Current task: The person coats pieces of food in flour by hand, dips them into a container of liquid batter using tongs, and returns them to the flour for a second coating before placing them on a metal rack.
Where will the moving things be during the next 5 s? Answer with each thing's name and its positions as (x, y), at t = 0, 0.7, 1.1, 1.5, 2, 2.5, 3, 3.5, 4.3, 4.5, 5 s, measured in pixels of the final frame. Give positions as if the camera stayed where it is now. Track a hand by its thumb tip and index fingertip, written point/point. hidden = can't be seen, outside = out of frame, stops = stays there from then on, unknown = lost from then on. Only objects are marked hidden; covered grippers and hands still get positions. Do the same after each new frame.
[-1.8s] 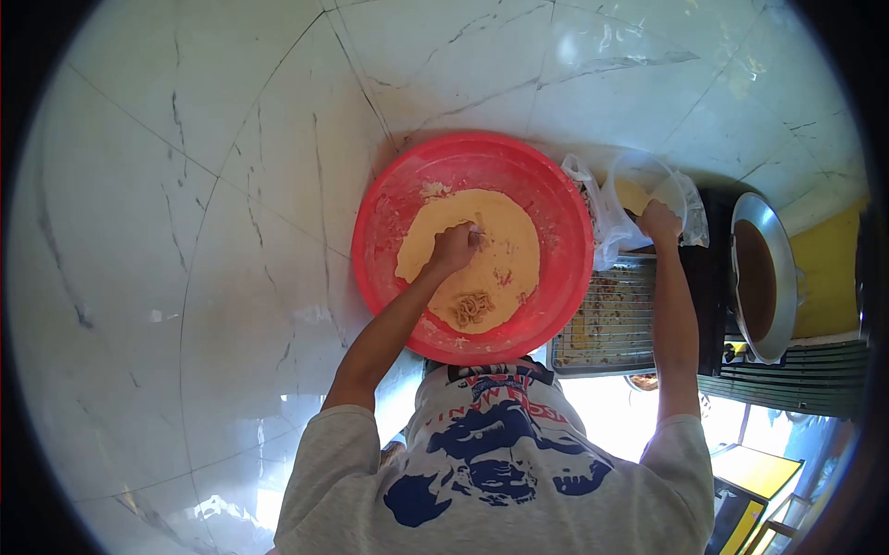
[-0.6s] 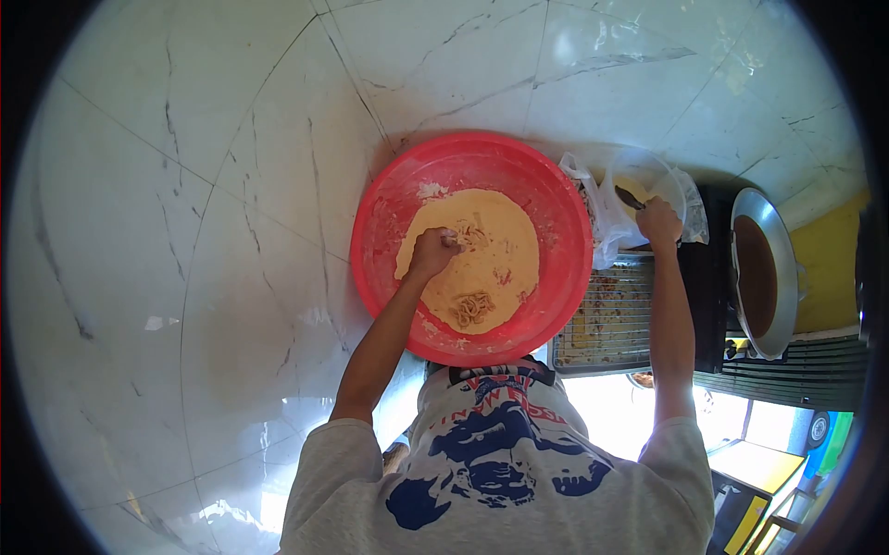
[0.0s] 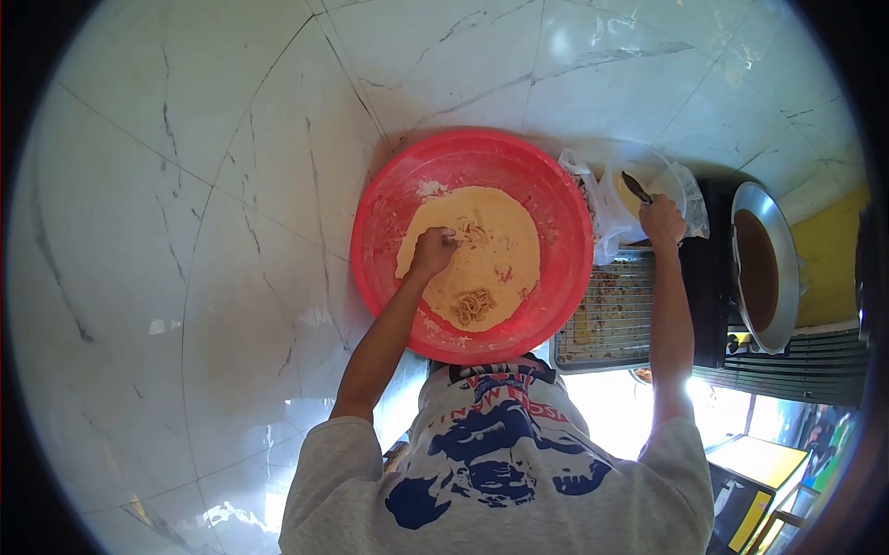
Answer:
black metal tongs: (639, 190) (636, 185) (648, 181) (657, 187) (652, 192) (607, 192) (495, 296) (508, 250) (549, 208) (630, 175) (636, 205)
thin floured food strip: hidden hidden (630, 156) (639, 164) (632, 170) (567, 173) (470, 301) hidden hidden hidden hidden
thin floured food strip: (456, 239) (453, 238) (453, 240) (455, 236) (457, 238) (459, 239) (459, 235) (466, 233) (512, 186) (611, 137) hidden
left hand: (458, 244)/(451, 233) (457, 244)/(450, 233) (456, 246)/(449, 235) (459, 244)/(453, 233) (461, 247)/(455, 238) (462, 247)/(460, 241) (461, 243)/(458, 235) (466, 239)/(462, 231) (452, 239)/(454, 232) (459, 241)/(464, 239) (470, 240)/(471, 240)
right hand: (648, 206)/(655, 206) (644, 202)/(651, 198) (652, 196)/(661, 189) (662, 202)/(672, 193) (659, 206)/(669, 198) (619, 209)/(620, 195) (517, 304)/(516, 291) (528, 265)/(530, 252) (566, 224)/(568, 212) (633, 196)/(642, 186) (654, 212)/(658, 206)

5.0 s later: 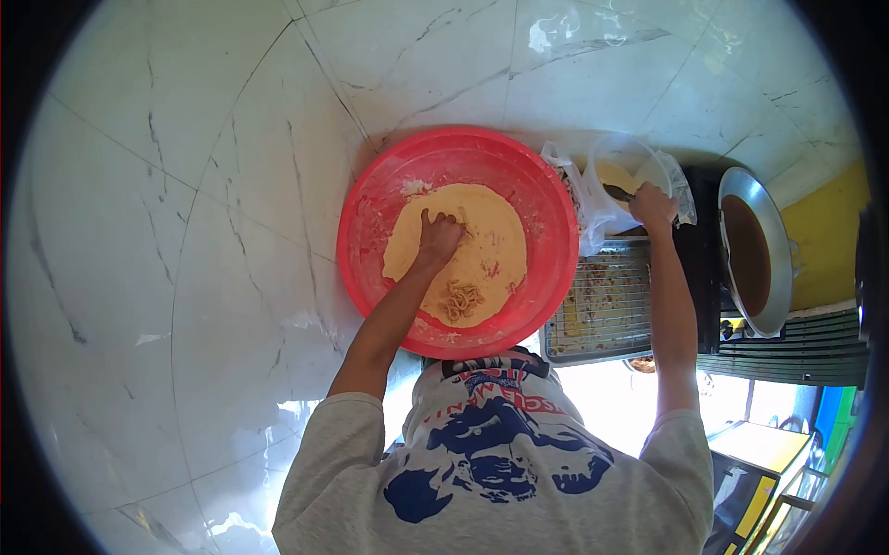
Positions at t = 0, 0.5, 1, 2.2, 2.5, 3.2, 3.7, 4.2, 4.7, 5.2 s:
black metal tongs: (621, 194) (623, 176) (615, 190) (634, 178) (636, 175) (637, 171) (509, 256) (497, 267) (493, 239) (513, 241)
thin floured food strip: hidden hidden hidden hidden (614, 157) (613, 146) (479, 259) hidden hidden hidden
thin floured food strip: hidden hidden (462, 234) (458, 238) (459, 234) (458, 232) (457, 230) (455, 230) (460, 232) (480, 236)
right hand: (639, 201)/(643, 195) (635, 194)/(638, 193) (632, 198)/(636, 195) (644, 194)/(651, 190) (643, 191)/(652, 187) (644, 186)/(653, 179) (534, 265)/(535, 257) (520, 280)/(523, 268) (511, 256)/(517, 242) (531, 252)/(532, 241)

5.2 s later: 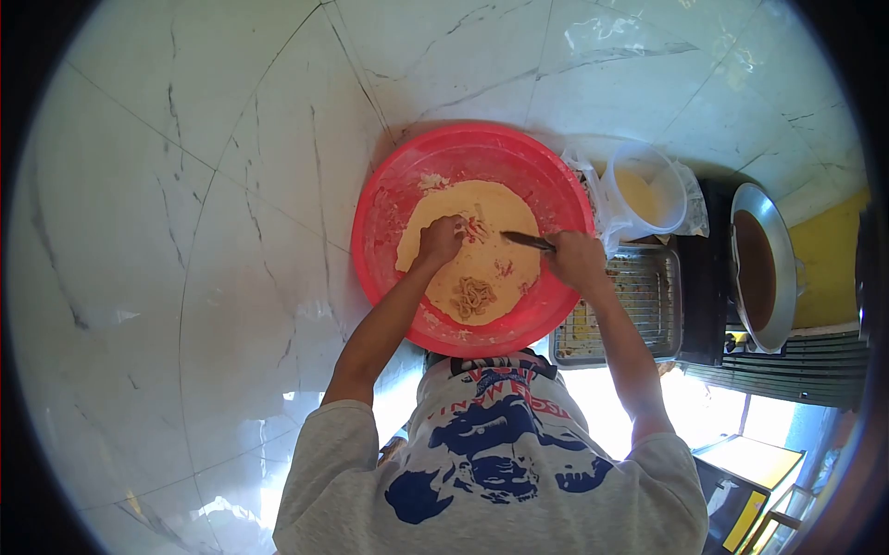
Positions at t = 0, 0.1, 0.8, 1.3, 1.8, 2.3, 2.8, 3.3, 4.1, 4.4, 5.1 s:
black metal tongs: (531, 241) (535, 230) (649, 192) (634, 205) (645, 183) (644, 184) (636, 186) (644, 186) (652, 182) (623, 175) (508, 278)
thin floured food strip: (499, 234) (501, 217) hidden hidden hidden hidden hidden hidden (630, 162) (591, 152) hidden
left hand: (462, 232)/(463, 222) (463, 236)/(465, 228) (475, 231)/(475, 224) (480, 228)/(479, 214) (479, 242)/(464, 219) (475, 241)/(462, 218) (474, 241)/(463, 221) (476, 242)/(464, 226) (472, 238)/(472, 241) (473, 224)/(473, 222) (475, 218)/(470, 215)
right hand: (549, 254)/(549, 243) (554, 245)/(555, 233) (659, 208)/(664, 204) (647, 207)/(652, 202) (651, 200)/(660, 195) (652, 202)/(659, 201) (648, 203)/(653, 201) (651, 200)/(659, 196) (659, 199)/(667, 192) (636, 194)/(639, 186) (529, 289)/(532, 278)

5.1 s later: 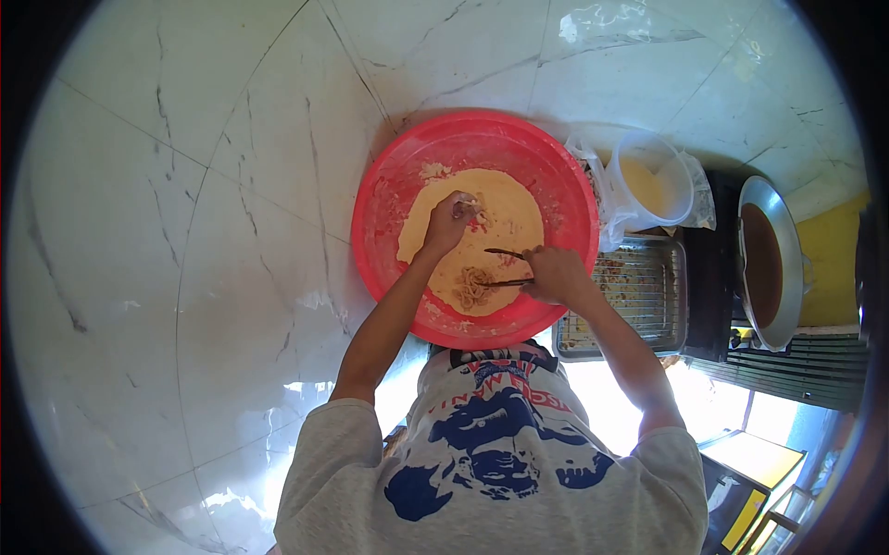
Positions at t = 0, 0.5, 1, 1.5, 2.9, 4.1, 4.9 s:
black metal tongs: (510, 269) (511, 229) (525, 242) (639, 171) (645, 176) (664, 175) (660, 185)
thin floured food strip: (471, 208) (477, 212) (493, 236) (621, 134) hidden hidden hidden
left hand: (476, 207)/(472, 204) (480, 208)/(477, 206) (465, 211)/(470, 207) (476, 219)/(482, 218) (469, 231)/(464, 208) (462, 239)/(466, 238) (469, 237)/(465, 238)
right hand: (531, 280)/(534, 269) (532, 244)/(535, 230) (544, 252)/(545, 244) (644, 192)/(655, 182) (656, 191)/(661, 188) (670, 188)/(678, 183) (668, 200)/(676, 196)

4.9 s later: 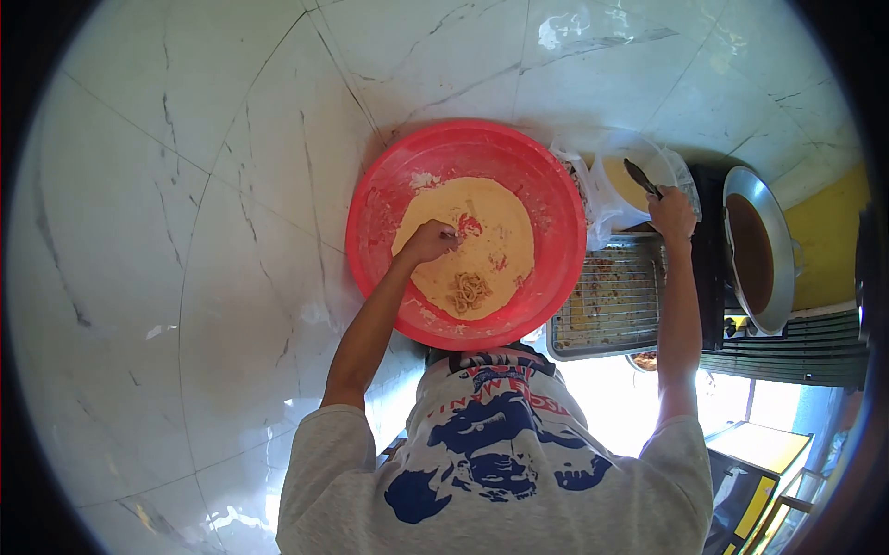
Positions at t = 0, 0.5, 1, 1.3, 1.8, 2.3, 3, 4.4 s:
black metal tongs: (643, 180) (646, 179) (584, 181) (498, 273) (510, 250) (503, 248) (611, 181) (625, 189)
thin floured food strip: hidden (626, 157) (547, 167) (467, 278) hidden hidden hidden hidden
thin floured food strip: (453, 236) (454, 234) (455, 229) (457, 227) (459, 230) (470, 246) (583, 147) hidden
left hand: (460, 243)/(456, 244) (459, 244)/(454, 231) (460, 238)/(455, 234) (463, 236)/(461, 230) (461, 237)/(460, 234) (462, 231)/(465, 225) (462, 212)/(467, 208) (456, 245)/(452, 246)
right hand: (652, 195)/(660, 190) (652, 197)/(660, 191) (596, 198)/(597, 186) (519, 279)/(519, 270) (529, 263)/(529, 250) (525, 262)/(523, 250) (622, 200)/(628, 185) (642, 194)/(647, 191)

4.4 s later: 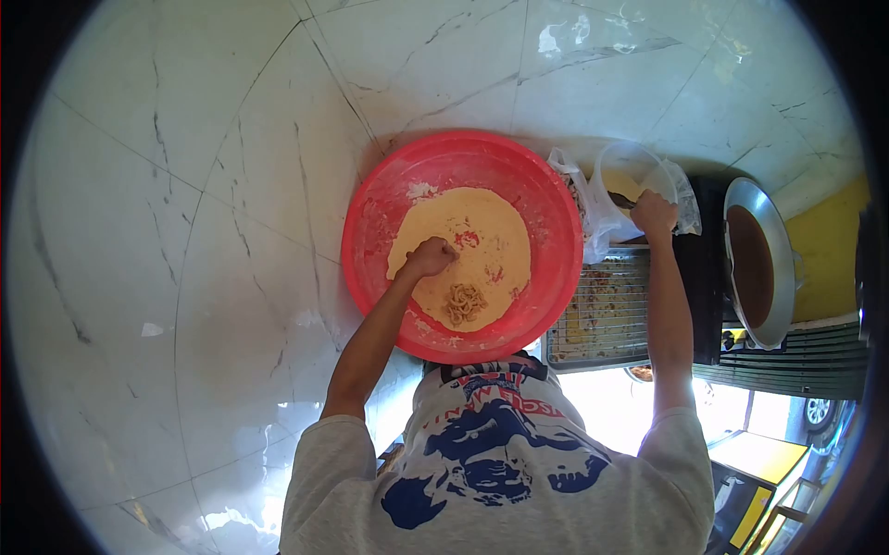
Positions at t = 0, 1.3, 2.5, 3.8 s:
black metal tongs: (624, 201) (627, 206) (640, 188) (546, 215)
left hand: (453, 256)/(449, 257) (462, 254)/(453, 251) (468, 249)/(464, 245) (457, 243)/(456, 234)
right hand: (641, 207)/(646, 204) (640, 212)/(648, 205) (648, 203)/(657, 195) (565, 231)/(568, 221)

